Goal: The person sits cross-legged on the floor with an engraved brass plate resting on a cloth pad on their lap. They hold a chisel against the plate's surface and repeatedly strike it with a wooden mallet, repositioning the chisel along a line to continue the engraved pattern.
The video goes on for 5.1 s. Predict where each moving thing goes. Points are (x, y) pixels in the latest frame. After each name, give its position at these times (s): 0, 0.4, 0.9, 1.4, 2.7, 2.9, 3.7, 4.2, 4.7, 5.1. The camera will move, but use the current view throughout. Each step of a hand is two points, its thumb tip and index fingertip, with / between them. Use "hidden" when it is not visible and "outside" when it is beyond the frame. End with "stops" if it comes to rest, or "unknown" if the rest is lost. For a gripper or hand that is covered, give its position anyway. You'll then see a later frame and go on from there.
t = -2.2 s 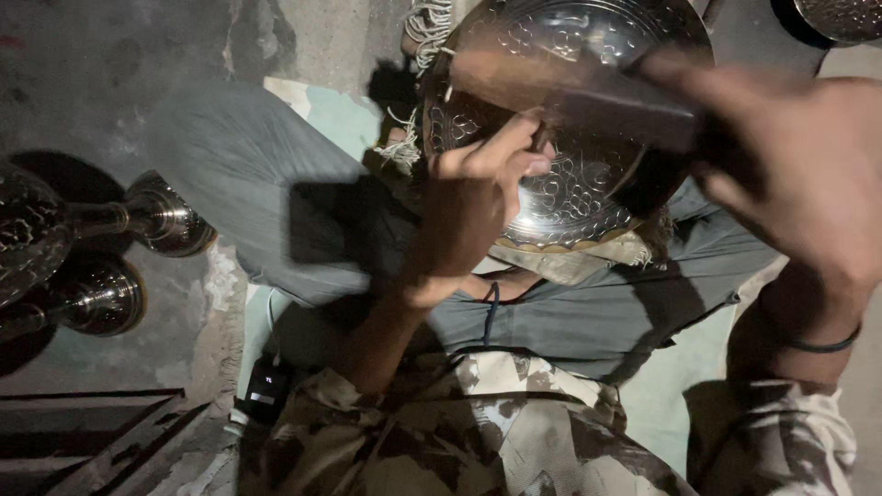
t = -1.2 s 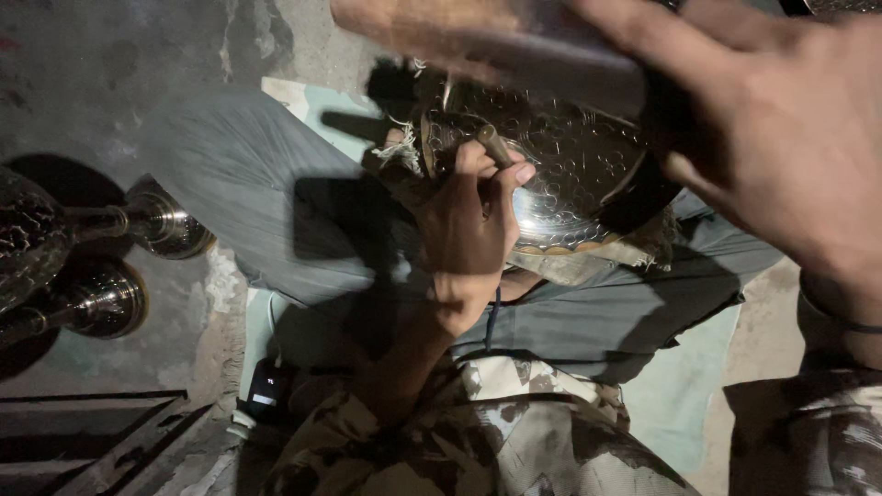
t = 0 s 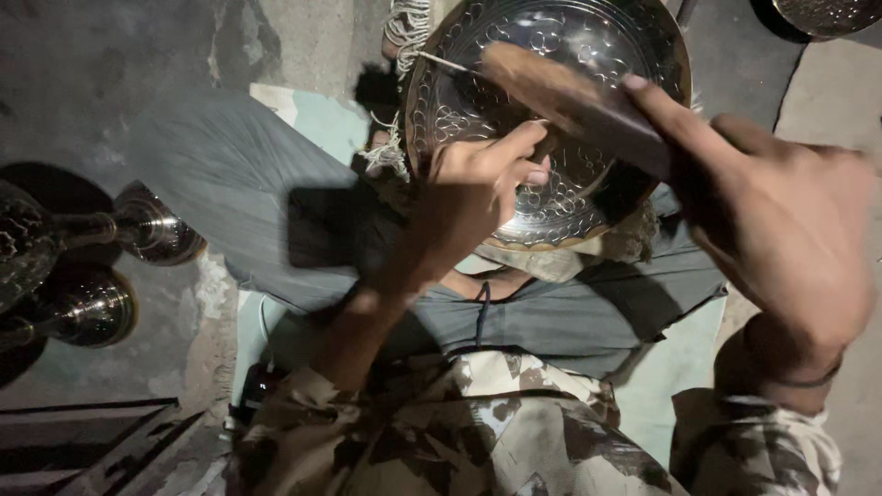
wooden mallet stick: (595, 121) (648, 181) (695, 246) (787, 165) (743, 210) (737, 234) (721, 209) (724, 87) (566, 116) (557, 76)
small metal chisel: (539, 152) (571, 164) (580, 204) (503, 149) (590, 190) (592, 200) (553, 156) (502, 151) stops
left hand: (520, 162)/(547, 128) (537, 166)/(584, 139) (559, 195)/(603, 183) (496, 167)/(510, 146) (567, 182)/(608, 162) (562, 196)/(611, 179) (574, 166)/(590, 150) (510, 160)/(515, 153) (506, 164)/(506, 174) (500, 169)/(511, 169)
right hand: (689, 199)/(657, 94) (675, 261)/(693, 172) (622, 303)/(676, 238) (688, 243)/(814, 201) (638, 259)/(700, 240) (634, 276)/(693, 252) (636, 268)/(732, 223) (648, 170)/(744, 91) (672, 124)/(603, 44) (638, 146)/(598, 26)

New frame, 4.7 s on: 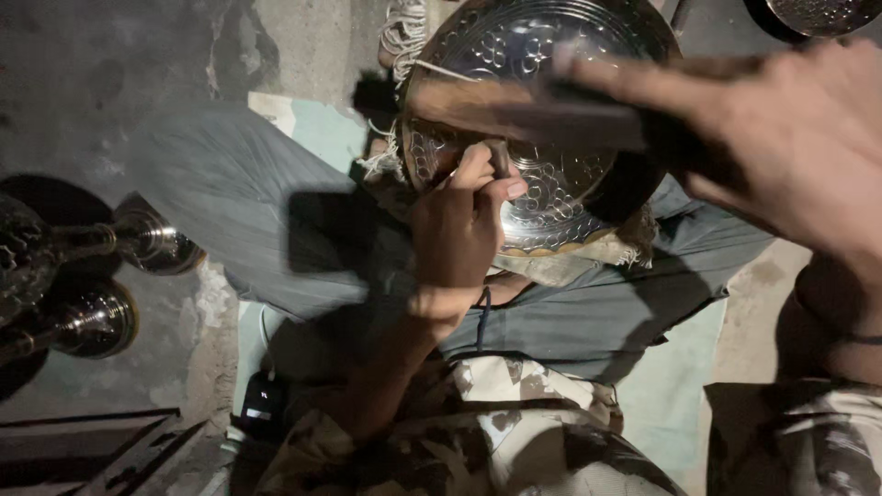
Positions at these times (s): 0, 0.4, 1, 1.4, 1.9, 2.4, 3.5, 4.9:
wooden mallet stick: (565, 121) (554, 82) (613, 90) (665, 176) (715, 232) (753, 208) (682, 55) (663, 202)
small metal chisel: (500, 161) (504, 159) (540, 159) (574, 180) (596, 202) (594, 204) (500, 167) (586, 189)
left hand: (506, 170)/(505, 180) (500, 175)/(511, 175) (518, 168)/(547, 151) (551, 180)/(581, 158) (570, 204)/(610, 185) (567, 207)/(615, 182) (516, 179)/(505, 182) (566, 197)/(592, 174)
right hand: (671, 127)/(600, 50) (638, 150)/(595, 32) (680, 183)/(636, 72) (678, 252)/(710, 140) (654, 293)/(738, 243) (652, 271)/(758, 215) (656, 135)/(655, 53) (667, 280)/(691, 188)

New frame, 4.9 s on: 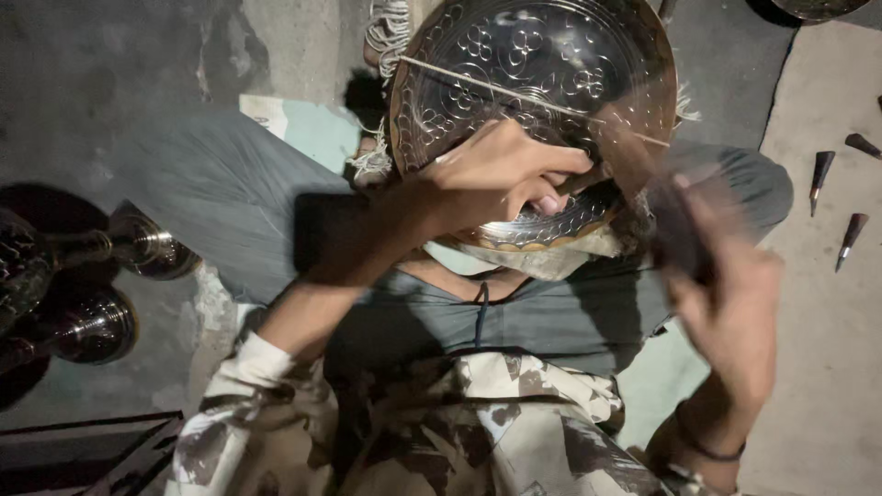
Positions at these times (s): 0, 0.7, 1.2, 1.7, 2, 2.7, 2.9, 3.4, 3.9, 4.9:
wooden mallet stick: (657, 193) (659, 194) (621, 145) (585, 70) (550, 75) (523, 133) (534, 133) (688, 59) (719, 167) (646, 73)
small metal chisel: (579, 182) (589, 190) (554, 164) (507, 161) (497, 162) (504, 171) (510, 170) (545, 154) (596, 170) (567, 151)
left hand: (559, 190)/(585, 167) (567, 205)/(607, 171) (543, 180)/(563, 156) (515, 172)/(510, 172) (512, 176)/(502, 181) (521, 176)/(512, 178) (522, 175)/(517, 173) (546, 169)/(562, 156) (576, 181)/(614, 151) (542, 166)/(569, 131)
right hand: (663, 271)/(685, 178) (679, 253)/(728, 188) (675, 216)/(668, 107) (626, 163)/(636, 31) (626, 138)/(604, 26) (644, 115)/(554, 77) (649, 142)/(559, 80) (692, 176)/(732, 52) (674, 224)/(764, 186) (670, 176)/(678, 67)

